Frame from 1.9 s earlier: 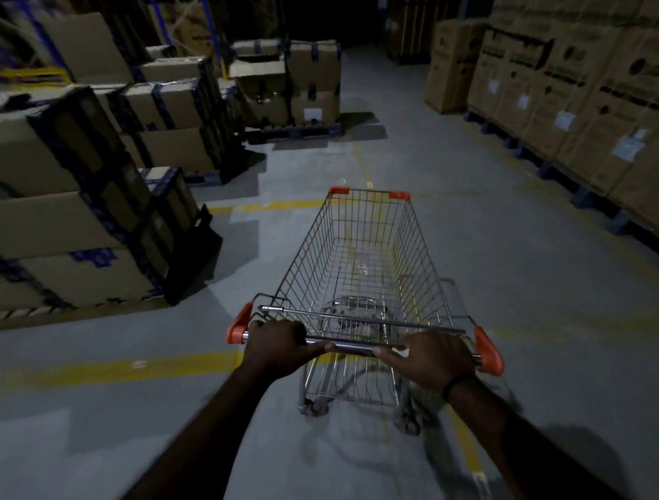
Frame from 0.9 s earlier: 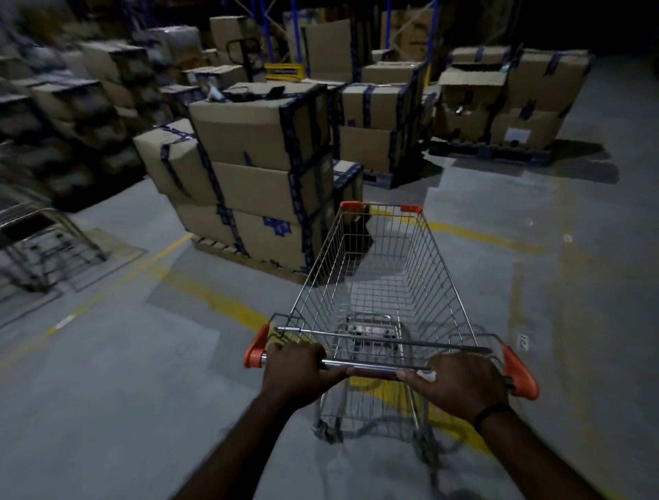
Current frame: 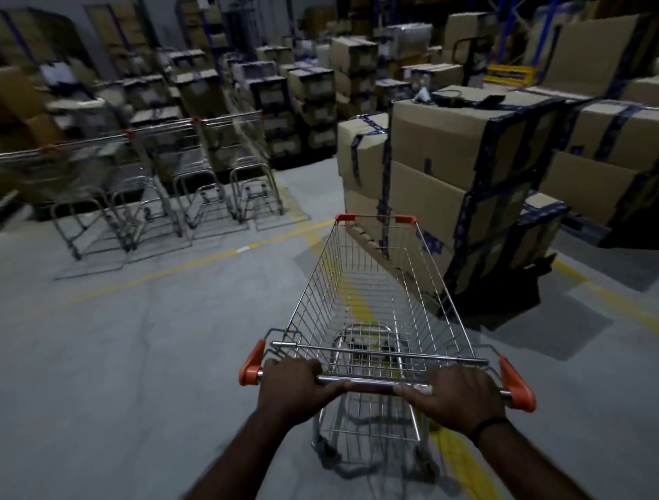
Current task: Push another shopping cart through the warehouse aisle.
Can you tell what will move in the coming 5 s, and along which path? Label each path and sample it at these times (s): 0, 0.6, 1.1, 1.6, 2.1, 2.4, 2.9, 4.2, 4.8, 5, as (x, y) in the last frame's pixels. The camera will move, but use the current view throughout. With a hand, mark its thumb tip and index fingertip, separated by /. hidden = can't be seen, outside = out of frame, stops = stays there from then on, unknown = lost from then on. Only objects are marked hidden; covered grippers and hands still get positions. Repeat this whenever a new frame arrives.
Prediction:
metal shopping cart with orange corners: (375, 307) (258, 273) (181, 256) (116, 229) (37, 226) outside outside outside outside outside
left hand: (353, 383)/(309, 384) (255, 332)/(225, 348) (188, 303)/(161, 326) (124, 263)/(101, 291) (45, 255)/(26, 279) outside outside outside outside outside
right hand: (400, 390)/(428, 380) (286, 323)/(320, 323) (214, 291)/(254, 290) (147, 255)/(184, 254) (68, 242)/(110, 244) (26, 243)/(69, 240) outside/(19, 231) outside outside outside

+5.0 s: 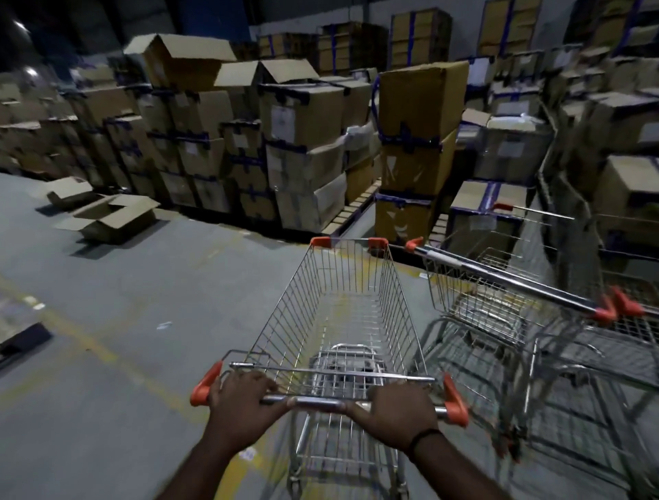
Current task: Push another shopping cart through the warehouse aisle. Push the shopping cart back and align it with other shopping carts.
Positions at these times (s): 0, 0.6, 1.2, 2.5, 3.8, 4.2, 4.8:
metal shopping cart with orange corners: (343, 326) (337, 248) (339, 223) hidden hidden hidden hidden
left hand: (292, 399)/(277, 392) (297, 278)/(290, 287) (306, 250)/(304, 256) outside unknown
right hand: (338, 405)/(375, 398) (326, 286)/(352, 292) (332, 251)/(345, 257) outside unknown

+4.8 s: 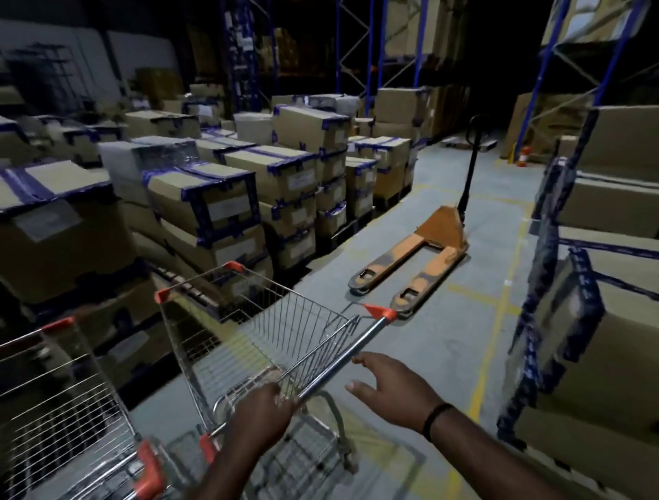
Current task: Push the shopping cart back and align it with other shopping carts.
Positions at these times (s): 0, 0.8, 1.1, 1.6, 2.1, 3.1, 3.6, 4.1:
metal shopping cart with orange corners: (270, 356) (264, 360) (282, 365) (319, 381) (338, 410) (347, 423) stops
left hand: (303, 393)/(284, 392) (330, 397)/(292, 440) (369, 419)/(326, 462) (469, 467)/(413, 497) outside outside outside outside
right hand: (349, 379)/(352, 354) (377, 358)/(386, 347) (411, 379)/(425, 362) (492, 405)/(488, 385) (562, 428)/(546, 403) (626, 462)/(598, 428) (650, 483)/(608, 442) outside/(627, 449)

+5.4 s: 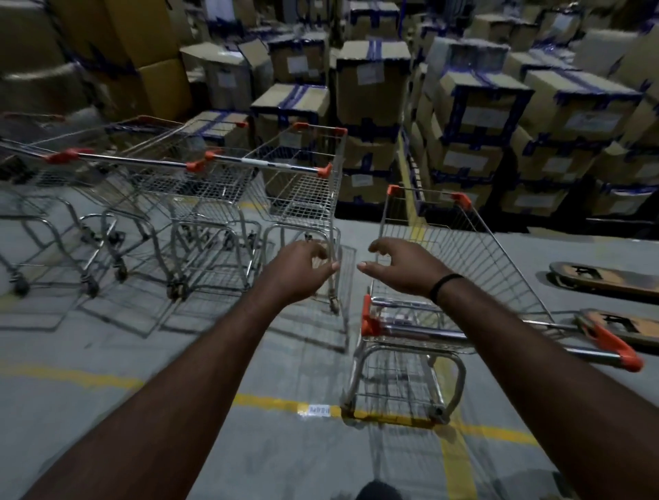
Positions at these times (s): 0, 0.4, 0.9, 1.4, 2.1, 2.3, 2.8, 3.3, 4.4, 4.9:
metal shopping cart with white handle label: (299, 186) (299, 186) (299, 186) (297, 174) (300, 182) (301, 185) (293, 193) (283, 200) (270, 239) (270, 251)
left hand: (338, 263)/(326, 256) (287, 208)/(276, 210) (245, 161)/(240, 149) (242, 162)/(241, 157) (253, 170)/(244, 177) (253, 176)/(244, 182) (248, 189)/(240, 195) (242, 204)/(229, 211) (204, 266)/(191, 269) (201, 295)/(193, 293)
right hand: (358, 264)/(371, 247) (296, 208)/(307, 198) (264, 167)/(275, 161) (270, 166)/(286, 167) (281, 176)/(295, 180) (282, 182)/(298, 187) (282, 195)/(300, 199) (276, 204)/(297, 211) (248, 264)/(280, 276) (247, 293)/(280, 305)

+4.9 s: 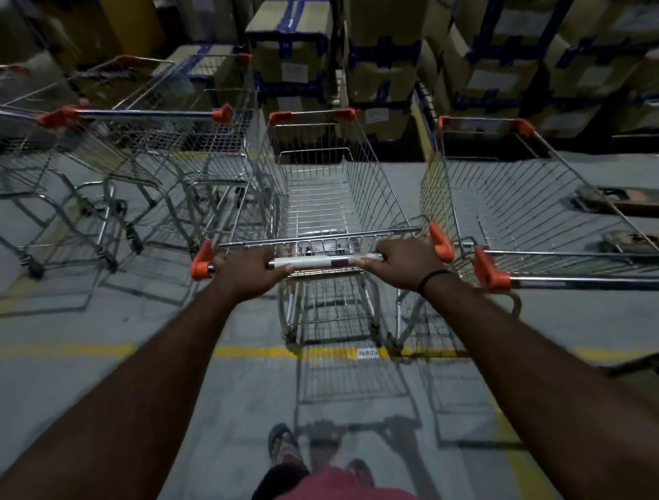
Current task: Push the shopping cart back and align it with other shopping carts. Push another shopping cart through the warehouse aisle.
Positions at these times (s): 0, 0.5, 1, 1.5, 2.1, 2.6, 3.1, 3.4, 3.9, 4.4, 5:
metal shopping cart with white handle label: (321, 206) (326, 215) (326, 218) (326, 219) (331, 219) (333, 220) (335, 225) (347, 209) stops
metal shopping cart with chrome handle: (185, 129) (185, 129) (185, 129) (185, 129) (185, 129) (185, 129) (185, 129) (185, 129) (185, 129) (185, 129) (199, 118)
left hand: (296, 266)/(275, 263) (290, 284)/(263, 288) (283, 288)/(256, 291) (284, 293)/(263, 293) (280, 294)/(256, 298) (279, 298)/(257, 300) (282, 290)/(272, 295) (267, 240)/(261, 247) (117, 188)/(118, 198) (37, 144)/(43, 149) (110, 104)/(109, 103)
right hand: (353, 260)/(386, 268) (361, 279)/(384, 282) (356, 288)/(381, 293) (358, 291)/(381, 294) (354, 298)/(377, 303) (342, 295)/(371, 299) (338, 290)/(365, 290) (272, 243)/(289, 236) (122, 188)/(149, 187) (45, 137)/(70, 140) (151, 101)/(169, 98)

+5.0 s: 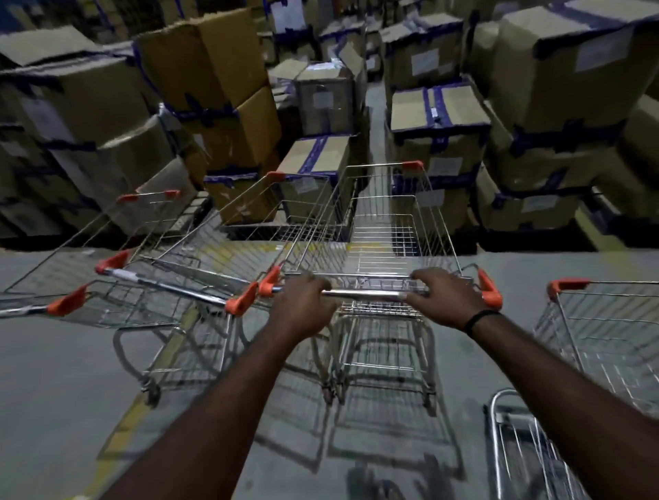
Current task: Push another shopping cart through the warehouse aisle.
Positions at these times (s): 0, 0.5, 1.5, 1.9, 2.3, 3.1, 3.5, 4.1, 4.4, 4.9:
metal shopping cart with chrome handle: (379, 253) (386, 247) (403, 271) (413, 305) (412, 345) (429, 439) (429, 464) (413, 485) (406, 491) (403, 492)
left hand: (341, 300)/(331, 290) (368, 289)/(346, 297) (371, 334)/(346, 337) (363, 390)/(337, 383) (335, 464)/(314, 438) outside outside outside outside outside
right hand: (401, 292)/(411, 274) (444, 263)/(465, 289) (466, 314)/(491, 348) (486, 379)/(515, 414) (461, 484)/outside outside outside outside outside outside

